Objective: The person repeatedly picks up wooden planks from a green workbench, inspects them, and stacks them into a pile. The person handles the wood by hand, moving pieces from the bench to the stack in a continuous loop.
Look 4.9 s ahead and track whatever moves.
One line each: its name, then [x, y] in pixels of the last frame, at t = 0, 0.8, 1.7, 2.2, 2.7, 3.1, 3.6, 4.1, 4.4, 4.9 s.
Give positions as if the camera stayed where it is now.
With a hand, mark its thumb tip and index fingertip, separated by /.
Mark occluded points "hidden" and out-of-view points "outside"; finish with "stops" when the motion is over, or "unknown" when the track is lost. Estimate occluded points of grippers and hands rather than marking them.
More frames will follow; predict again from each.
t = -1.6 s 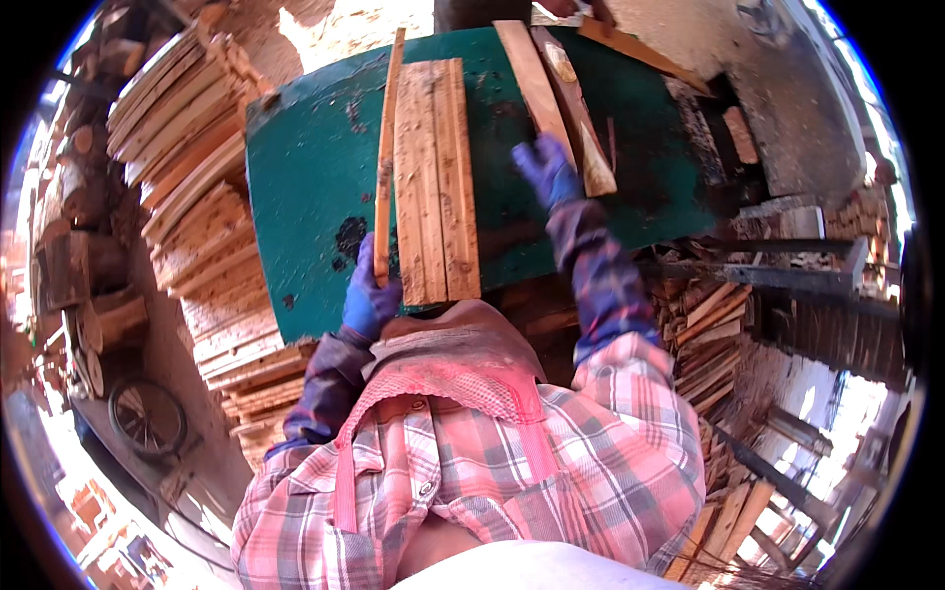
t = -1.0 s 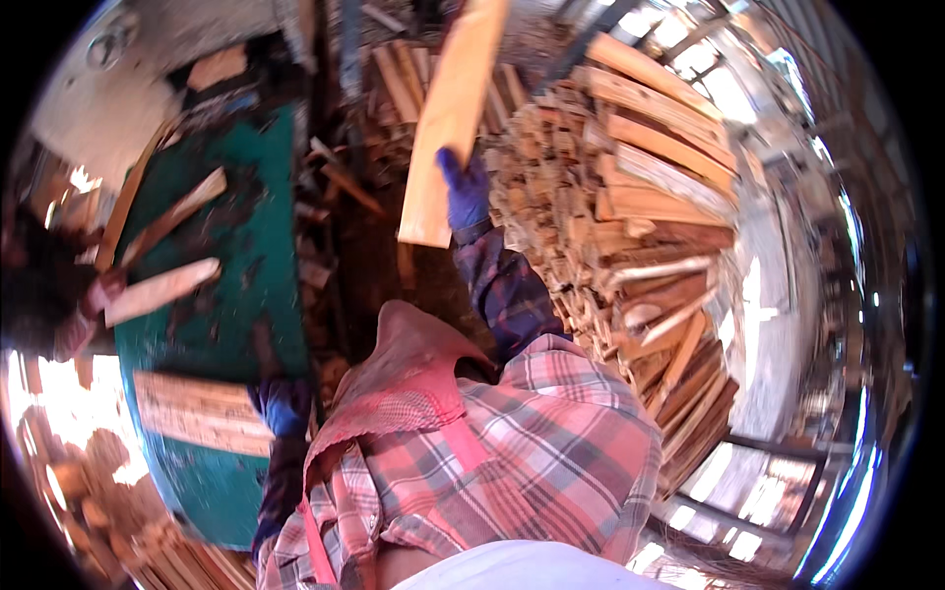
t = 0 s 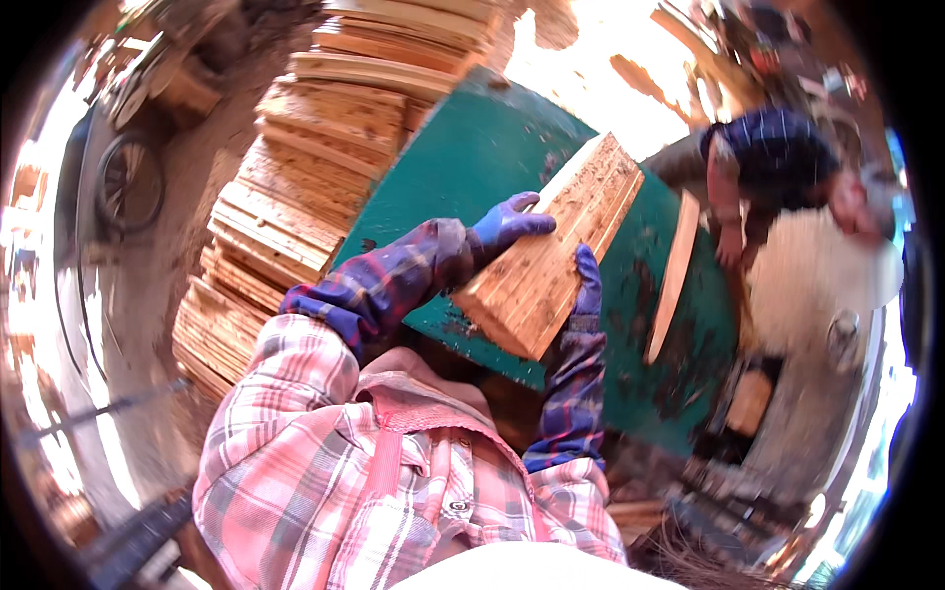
bundle of sawn planks: [749, 401] [749, 401] [749, 401] [749, 401] [718, 406] [617, 333] [271, 204] hidden hidden hidden
thin pale plank: hidden hidden [714, 402] [664, 243] [664, 243] [664, 243] [664, 243] [664, 243] hidden hidden
left hand: [544, 228]/[535, 205] [582, 215]/[585, 202] [706, 412]/[717, 390] [727, 324]/[727, 313] [704, 410]/[699, 394] [616, 349]/[587, 294] [239, 205]/[226, 179] [544, 229]/[549, 226] [650, 335]/[645, 334] [692, 374]/[683, 369]
right hand: [582, 248]/[559, 232] [581, 323]/[610, 311] [674, 384]/[670, 379] [745, 408]/[737, 403] [711, 434]/[699, 415] [639, 364]/[605, 342] [314, 134]/[311, 144] [594, 313]/[610, 303] [703, 412]/[703, 417] [757, 419]/[751, 424]

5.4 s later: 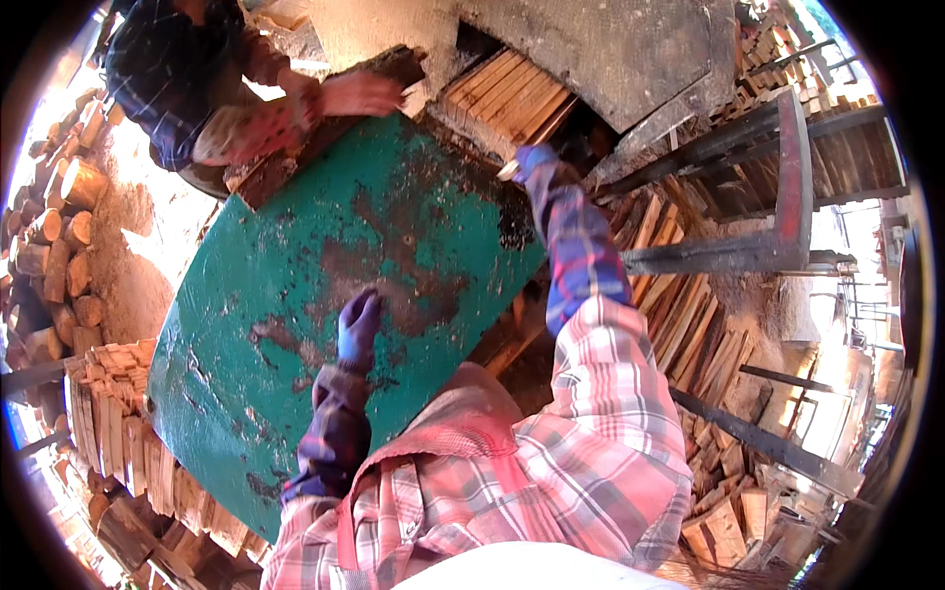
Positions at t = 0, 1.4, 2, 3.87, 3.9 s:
bundle of sawn planks: [503, 100] [482, 123] [491, 181] hidden hidden
thin pale plank: [537, 142] [232, 292] [232, 292] hidden hidden
left hand: [375, 297]/[375, 286] [402, 145]/[403, 145] [454, 261]/[440, 234] [329, 368]/[329, 349] [339, 351]/[335, 332]
right hand: [505, 158]/[510, 164] [471, 160]/[495, 156] [524, 194]/[499, 197] [452, 292]/[463, 262] [475, 265]/[489, 236]

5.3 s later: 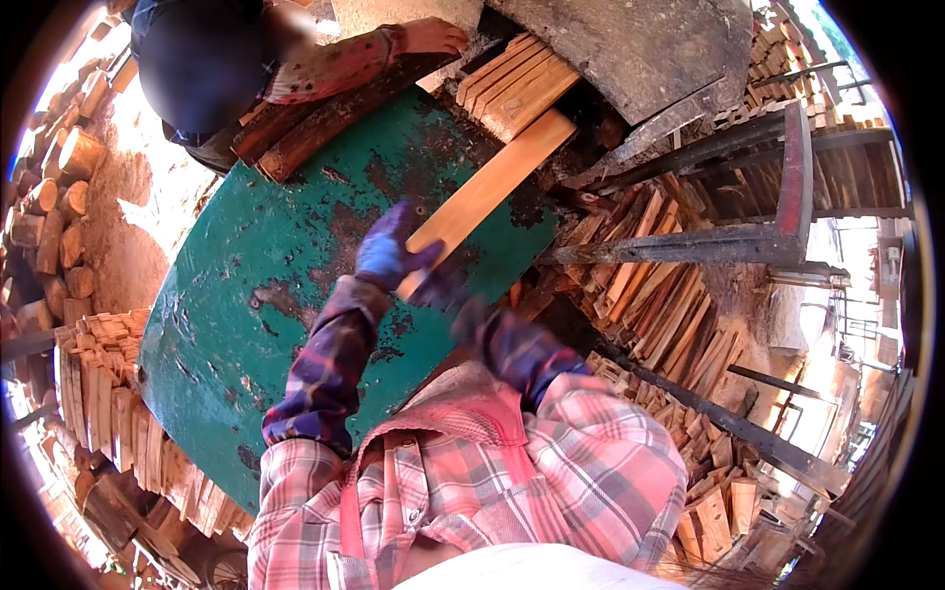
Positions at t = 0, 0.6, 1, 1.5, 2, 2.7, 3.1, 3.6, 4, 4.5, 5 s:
bundle of sawn planks: [515, 86] [515, 86] [540, 93] [518, 124] [277, 463] [166, 583] hidden hidden hidden hidden hidden
smooth pale plank: [486, 195] [343, 125] stops
reddish bark offcut: hidden hidden hidden hidden hidden hidden hidden [603, 140] [605, 149] [501, 220] [323, 236]
short pale wood sliver: hidden hidden hidden hidden hidden hidden hidden hidden hidden [466, 212] [231, 284]
left hand: [433, 257]/[408, 206] [393, 167]/[382, 157] [439, 113]/[438, 113] [475, 165]/[472, 161] [329, 401]/[298, 362] [158, 519]/[156, 513] [269, 393]/[274, 373] [396, 307]/[373, 269] [405, 301]/[385, 267] [436, 269]/[432, 220] [421, 257]/[411, 213]
right hand: [415, 273]/[423, 266] [525, 209]/[527, 199] [525, 203]/[528, 196] [541, 140]/[515, 142] [375, 367]/[345, 367] [189, 480]/[182, 453] [365, 344]/[365, 316] [588, 167]/[595, 167] [605, 153]/[601, 153] [395, 321]/[390, 321] [567, 114]/[574, 128]

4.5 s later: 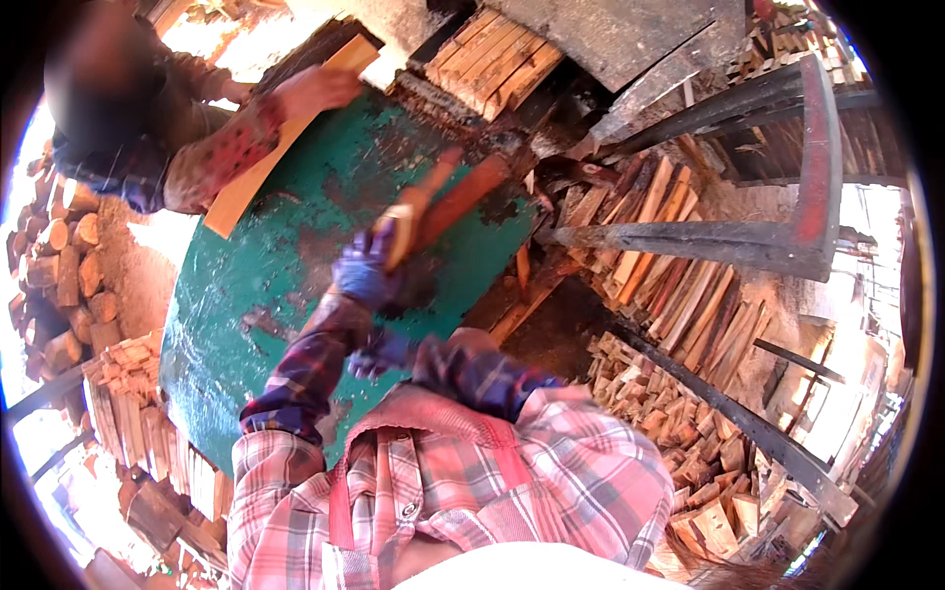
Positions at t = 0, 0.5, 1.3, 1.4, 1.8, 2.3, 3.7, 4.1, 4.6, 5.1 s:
bundle of sawn planks: [495, 63] [495, 63] [469, 84] [467, 88] [449, 107] [446, 125] [389, 261] [377, 244] [388, 252] [325, 395]
reddish bark offcut: [455, 206] [275, 280] [275, 280] [275, 280] [275, 280] [275, 280] [275, 280] [275, 280] [275, 280] hidden
short pale wood sliver: [415, 205] [212, 319] [212, 319] [212, 319] [212, 319] hidden hidden hidden hidden hidden
knotty bark-edged plank: hidden hidden hidden hidden [492, 171] [510, 237] [536, 315] [538, 366] hidden hidden
left hand: [397, 269]/[383, 219] [377, 260]/[357, 218] [406, 91]/[396, 95] [409, 79]/[405, 91] [392, 98]/[398, 93] [383, 134]/[387, 135] [389, 373]/[389, 336] [387, 264]/[348, 197] [377, 311]/[339, 264] [378, 452]/[328, 434]
right hand: [360, 331]/[358, 331] [518, 70]/[533, 83] [499, 108]/[495, 117] [495, 106]/[491, 113] [442, 255]/[441, 252] [487, 313]/[487, 307] [629, 321]/[629, 302] [610, 391]/[599, 382] [478, 288]/[477, 274] [349, 350]/[369, 322]

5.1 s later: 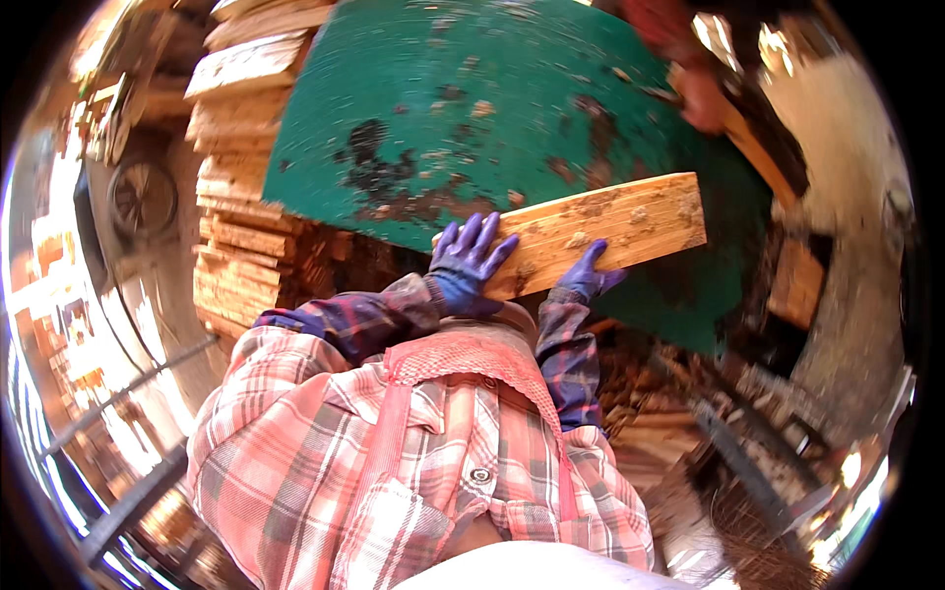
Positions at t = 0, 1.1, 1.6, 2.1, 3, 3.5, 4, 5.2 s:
bundle of sawn planks: [796, 283] [796, 283] [796, 283] [780, 347] [542, 191] [516, 166] [534, 155] [294, 53]
pale bark-edged plank: hidden hidden hidden hidden [581, 230] [601, 211] outside hidden
left hand: [502, 304]/[520, 240] [278, 131]/[284, 127] [676, 199]/[676, 211] [771, 273]/[765, 272] [441, 229]/[452, 193] [445, 314]/[483, 261] [457, 279]/[467, 272] [203, 112]/[206, 75]
right hand: [606, 239]/[631, 253] [293, 176]/[308, 158] [711, 344]/[708, 345] [750, 335]/[740, 331] [516, 262]/[522, 267] [596, 267]/[585, 263] outside [250, 61]/[268, 49]

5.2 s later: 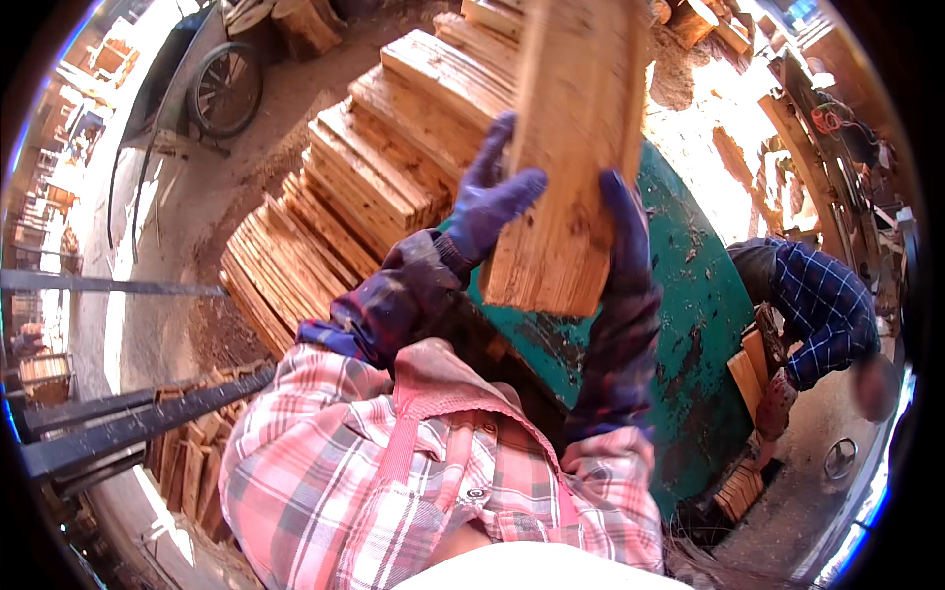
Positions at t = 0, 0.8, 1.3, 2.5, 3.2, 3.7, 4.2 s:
bundle of sawn planks: [738, 491] [738, 491] [741, 503] [651, 382] [414, 239] [443, 143] hidden
reddish bark offcut: hidden [726, 519] [719, 518] [713, 479] hidden hidden hidden
long bark-edged slab: hidden hidden [659, 338] [659, 338] [659, 338] [659, 338] [720, 392]
left hand: [547, 169]/[525, 119] [703, 384]/[695, 381] [720, 497]/[746, 483] [550, 378]/[600, 352] [386, 214]/[404, 214] [564, 204]/[566, 190] [677, 369]/[698, 350]
right hand: [617, 177]/[595, 157] [671, 479]/[669, 483] [702, 493]/[698, 489] [666, 422]/[664, 425] [416, 213]/[440, 185] [556, 254]/[564, 245] [661, 448]/[662, 447]

